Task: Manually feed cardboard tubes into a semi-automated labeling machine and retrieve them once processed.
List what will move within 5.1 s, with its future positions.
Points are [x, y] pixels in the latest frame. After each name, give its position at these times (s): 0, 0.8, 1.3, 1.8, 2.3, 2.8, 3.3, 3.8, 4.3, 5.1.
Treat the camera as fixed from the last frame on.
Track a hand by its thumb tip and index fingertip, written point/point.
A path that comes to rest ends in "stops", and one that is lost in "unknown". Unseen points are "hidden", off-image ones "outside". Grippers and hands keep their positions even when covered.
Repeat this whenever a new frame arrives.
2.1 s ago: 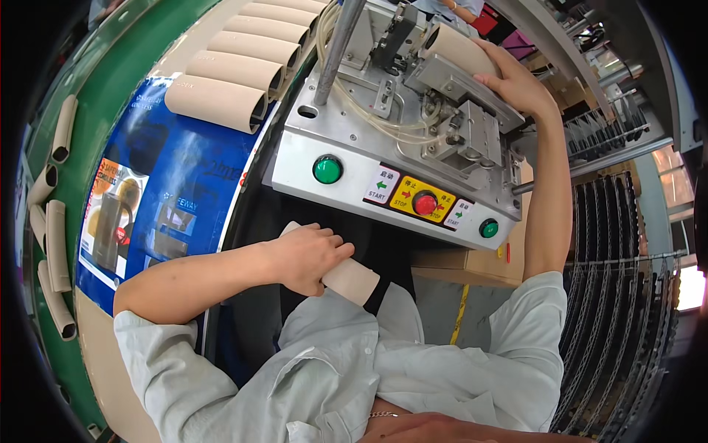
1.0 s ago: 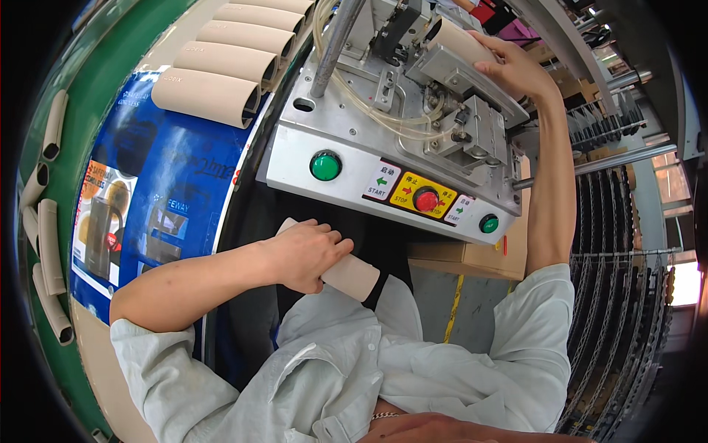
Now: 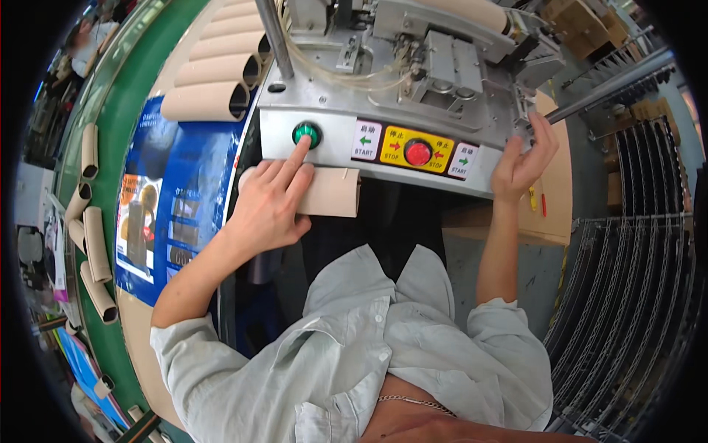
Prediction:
beige tube: [308, 190] [312, 186] [319, 188] [321, 181] [245, 133] [192, 151] [199, 114] [208, 80] stops
beige tube: [90, 152] [90, 152] [90, 152] [90, 152] [90, 152] [90, 152] [90, 152] [90, 152] [90, 152] [92, 129]
beige tube: [205, 102] [205, 102] [205, 102] [205, 102] [205, 102] [205, 102] [211, 83] [222, 55] stops
left hand: [299, 215]/[310, 173] [302, 202]/[312, 165] [310, 206]/[315, 165] [310, 207]/[307, 160] [223, 134]/[255, 111] [194, 169]/[198, 122] [199, 129]/[207, 84] [206, 95]/[216, 55] [131, 117]/[118, 123] [96, 135]/[95, 137]
right hand: [515, 133]/[531, 109] [360, 180]/[352, 168] [363, 173]/[360, 163] [377, 165]/[370, 158] [363, 202]/[353, 207] [377, 198]/[372, 209] [379, 199]/[374, 208] [380, 199]/[376, 206] [385, 206]/[382, 211] [378, 215]/[376, 215]

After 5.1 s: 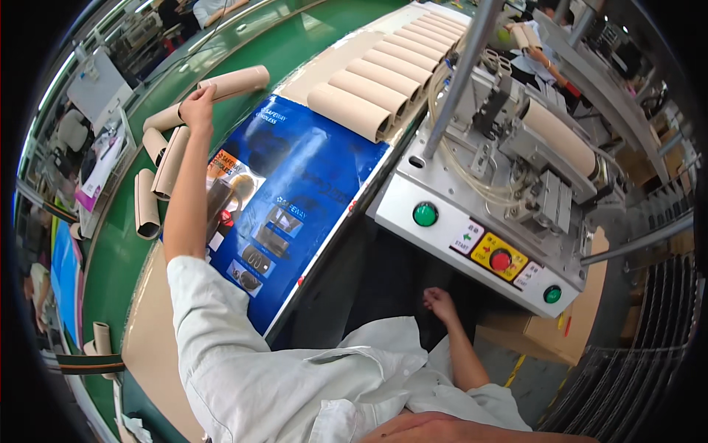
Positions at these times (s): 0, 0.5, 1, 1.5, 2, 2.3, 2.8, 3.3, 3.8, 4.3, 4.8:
beige tube: [559, 138] [559, 138] [559, 138] [560, 138] [574, 157] [430, 303] [416, 298] [418, 299] [417, 298] [419, 298] [424, 290]
beige tube: [233, 83] [443, 256] [541, 320] [561, 317] [593, 297] [577, 160] [553, 124] [554, 123] [554, 126] [551, 125] [543, 124]
left hand: [211, 86]/[208, 88] [310, 146]/[312, 112] [488, 379]/[484, 382] [549, 139]/[564, 123] [548, 153]/[586, 139] [414, 304]/[449, 298] [396, 299]/[427, 289] [397, 302]/[424, 288] [398, 302]/[424, 287] [398, 301]/[426, 286] [403, 296]/[436, 279]
right hand: [425, 294]/[423, 293] [417, 297]/[405, 272] [526, 324]/[496, 281] [569, 349]/[565, 297] [577, 321]/[600, 284] [578, 200]/[602, 156] [562, 146]/[559, 110] [560, 142]/[559, 110] [558, 143]/[554, 115] [558, 144]/[556, 115] [562, 137]/[566, 110]

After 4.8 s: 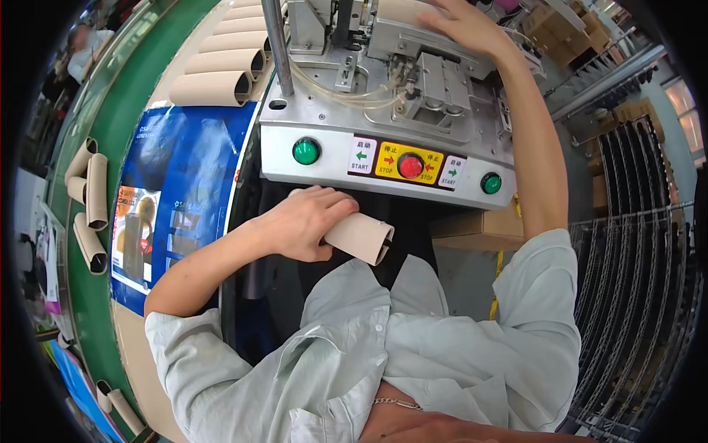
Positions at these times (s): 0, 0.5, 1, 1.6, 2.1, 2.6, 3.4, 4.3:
beige tube: [210, 90] [210, 90] [210, 90] [210, 90] [210, 90] [210, 90] [221, 65] [218, 63]
beige tube: [343, 229] [301, 205] [306, 201] [310, 205] [258, 170] [202, 139] [206, 92] [206, 88]
beige tube: [412, 13] hidden hidden hidden hidden hidden [430, 21] [430, 21]
beige tube: [96, 192] [96, 192] [96, 192] [96, 192] [96, 192] [96, 192] [96, 192] [80, 175]
beige tube: [223, 63] [223, 63] [223, 63] [223, 63] [223, 63] [223, 63] [230, 43] [229, 42]
left hand: [325, 245]/[349, 213] [288, 227]/[301, 186] [292, 218]/[301, 183] [300, 226]/[303, 184] [263, 190]/[273, 154] [198, 161]/[197, 114] [202, 105]/[212, 65] [95, 153]/[76, 147]
right hand: [432, 16]/outside [493, 158]/[507, 132] [351, 199]/[346, 180] [350, 188]/[342, 175] [369, 183]/[346, 184] [356, 221]/[351, 224] [367, 216]/[363, 220] [367, 221]/[361, 219]

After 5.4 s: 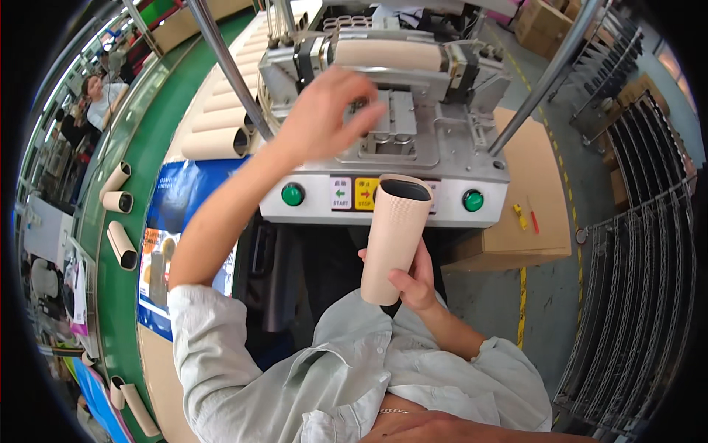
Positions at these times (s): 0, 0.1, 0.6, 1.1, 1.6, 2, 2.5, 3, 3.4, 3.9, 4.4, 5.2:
beige tube: [219, 121] [219, 121] [219, 121] [219, 121] [219, 121] [219, 121] [219, 121] [219, 121] [219, 121] [219, 121] [218, 140] [224, 139]
beige tube: [387, 55] [392, 56] [356, 104] [346, 276] [350, 272] [357, 273] [342, 260] [361, 273] [329, 244] [207, 185] [211, 166] [216, 166]
beige tube: [394, 239] [407, 239] [465, 124] [374, 51] [371, 48] [379, 50] [369, 48] [374, 50] stops
left hand: [377, 116]/[368, 103] [382, 68]/[381, 52] [334, 127]/[344, 78] [329, 288]/[340, 260] [333, 288]/[345, 254] [341, 290]/[348, 258] [336, 275]/[342, 243] [346, 288]/[353, 254] [321, 260]/[321, 227] [209, 205]/[204, 167] [205, 181]/[203, 143] [217, 178]/[223, 133]
right hand: [386, 277]/[387, 224] [406, 272]/[399, 222] [462, 167]/[481, 111] [398, 59]/[377, 31] [396, 56]/[375, 31] [404, 58]/[386, 37] [386, 55]/[369, 36] [400, 60]/[379, 38] [415, 59]/[406, 30] [475, 207]/[475, 180] [447, 240]/[440, 223] [437, 243]/[432, 228]

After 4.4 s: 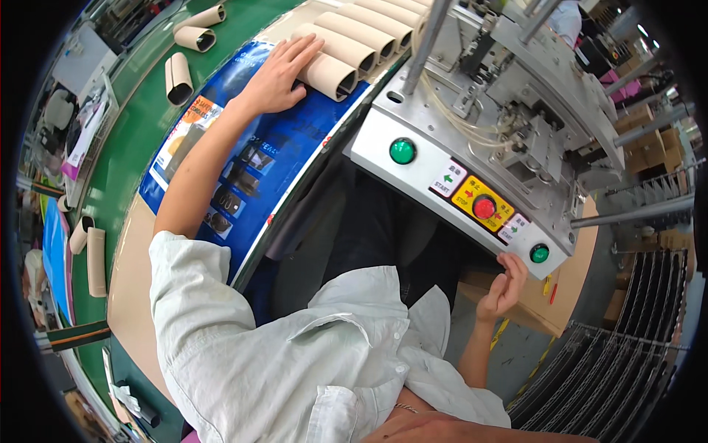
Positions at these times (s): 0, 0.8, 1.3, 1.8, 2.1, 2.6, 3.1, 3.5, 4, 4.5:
beige tube: [178, 79] [178, 79] [178, 79] [173, 74] [184, 57] [387, 223] [396, 261] [391, 255] [390, 251] [394, 243]
beige tube: [201, 18] [201, 18] [201, 18] [201, 18] [201, 18] [201, 18] [206, 12] [190, 21] [192, 22] [148, 87]
beige tube: [195, 39] [195, 39] [195, 39] [195, 39] [195, 39] [195, 39] [195, 39] [190, 23] [180, 36] [132, 111]
left hand: [296, 80]/[320, 43] [309, 85]/[346, 45] [307, 84]/[342, 44] [186, 65]/[170, 67] [153, 73]/[170, 61] [294, 60]/[291, 60] [229, 22]/[230, 19] [212, 26]/[210, 25] [205, 35]/[202, 37] [168, 99]/[166, 100]
right hand: [501, 275]/[503, 256] [488, 270]/[492, 255] [482, 278]/[488, 265] [468, 270]/[474, 255] [432, 267]/[440, 245] [390, 269]/[406, 209] [383, 286]/[402, 248] [379, 282]/[396, 242] [378, 280]/[397, 238] [387, 284]/[406, 237]

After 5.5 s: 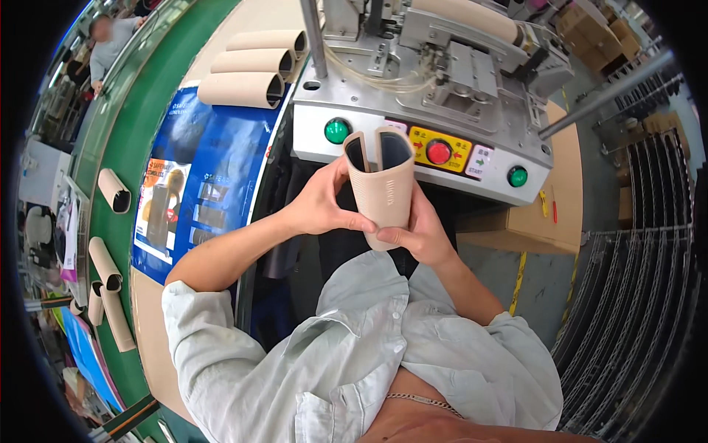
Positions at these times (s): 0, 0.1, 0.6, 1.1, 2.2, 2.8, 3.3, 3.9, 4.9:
beige tube: [465, 17] [465, 17] [465, 17] [479, 18] [381, 231] [384, 229] [378, 216] [350, 183] [349, 186]
beige tube: [382, 186] [384, 175] [445, 194] [517, 190] [451, 3] [438, 5] [449, 12] [493, 34] hidden
left hand: [372, 228]/[378, 170] [373, 226]/[371, 165] [458, 50]/[454, 25] [446, 34]/outside [359, 241]/[378, 216] [360, 241]/[379, 215] [350, 226]/[373, 193] [330, 199]/[339, 161] [339, 208]/[342, 166]
right hand: [378, 232]/[384, 179] [375, 226]/[385, 174] [440, 237]/[438, 182] [523, 213]/[501, 175] [475, 18]/outside [460, 25]/[447, 3] [476, 26]/outside [439, 185]/[435, 163] [394, 170]/[384, 161]

